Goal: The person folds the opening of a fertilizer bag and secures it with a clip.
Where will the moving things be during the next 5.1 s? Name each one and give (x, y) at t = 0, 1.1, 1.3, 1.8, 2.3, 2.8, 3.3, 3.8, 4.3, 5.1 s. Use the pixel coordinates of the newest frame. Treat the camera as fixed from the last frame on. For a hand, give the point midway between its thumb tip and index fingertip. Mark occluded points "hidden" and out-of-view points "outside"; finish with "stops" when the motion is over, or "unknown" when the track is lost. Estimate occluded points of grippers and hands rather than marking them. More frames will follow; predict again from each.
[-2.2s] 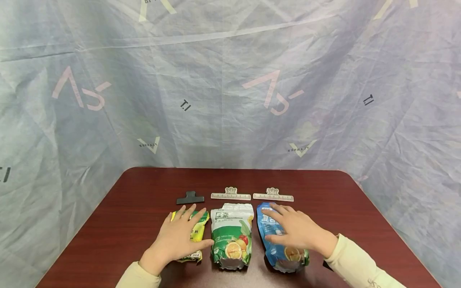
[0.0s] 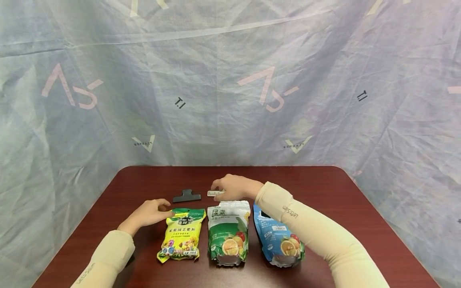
right hand: (213, 196) (193, 206) (192, 208) (189, 211) (185, 215) (187, 216) (189, 215) (190, 216) (190, 216) (193, 209)

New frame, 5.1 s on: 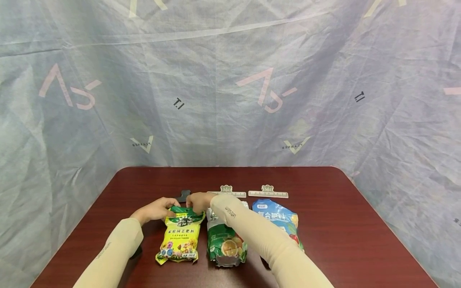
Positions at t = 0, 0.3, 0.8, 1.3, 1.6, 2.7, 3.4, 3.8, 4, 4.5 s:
yellow and green fertilizer bag: (181, 234) (181, 234) (180, 235) (180, 235) (181, 235) (181, 230) (183, 226) (184, 223) (184, 221) (187, 217)
left hand: (179, 214) (179, 214) (178, 213) (178, 212) (177, 211) (176, 207) (176, 203) stops
right hand: (192, 210) (194, 210) (193, 210) (192, 209) (192, 209) (191, 204) (191, 200) (192, 199) (192, 197) (194, 194)

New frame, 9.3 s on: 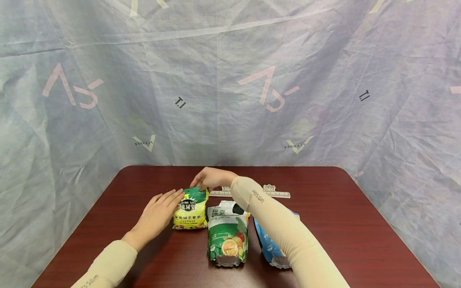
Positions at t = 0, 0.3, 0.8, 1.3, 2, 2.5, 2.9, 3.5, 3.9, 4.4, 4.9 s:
right hand: (194, 189) (195, 189) (195, 190) (197, 191) (198, 193) (194, 199) (195, 200) (198, 203) stops

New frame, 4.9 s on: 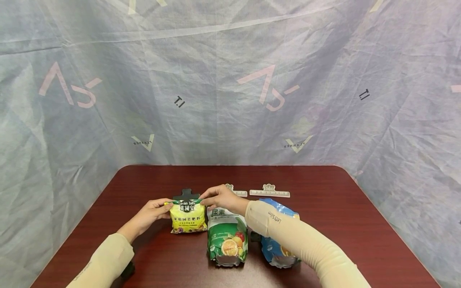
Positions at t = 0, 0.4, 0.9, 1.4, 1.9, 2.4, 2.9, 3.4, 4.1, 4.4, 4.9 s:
left hand: (176, 205) (175, 205) (175, 206) (176, 205) (177, 205) (178, 194) (182, 183) (187, 178) (190, 181) (190, 183) (190, 189)

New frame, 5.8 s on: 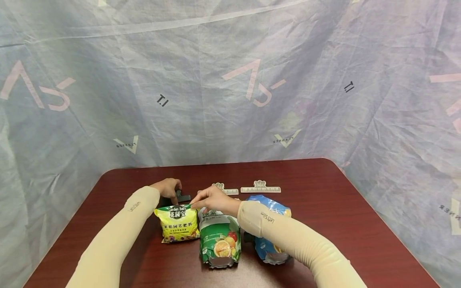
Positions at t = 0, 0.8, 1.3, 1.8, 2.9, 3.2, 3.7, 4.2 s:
black bag clip: (178, 198) (177, 198) (177, 198) (177, 199) (175, 197) (173, 195) (169, 186) (170, 185)
left hand: (181, 197) (180, 198) (180, 199) (180, 199) (178, 196) (175, 193) (171, 185) (173, 182)

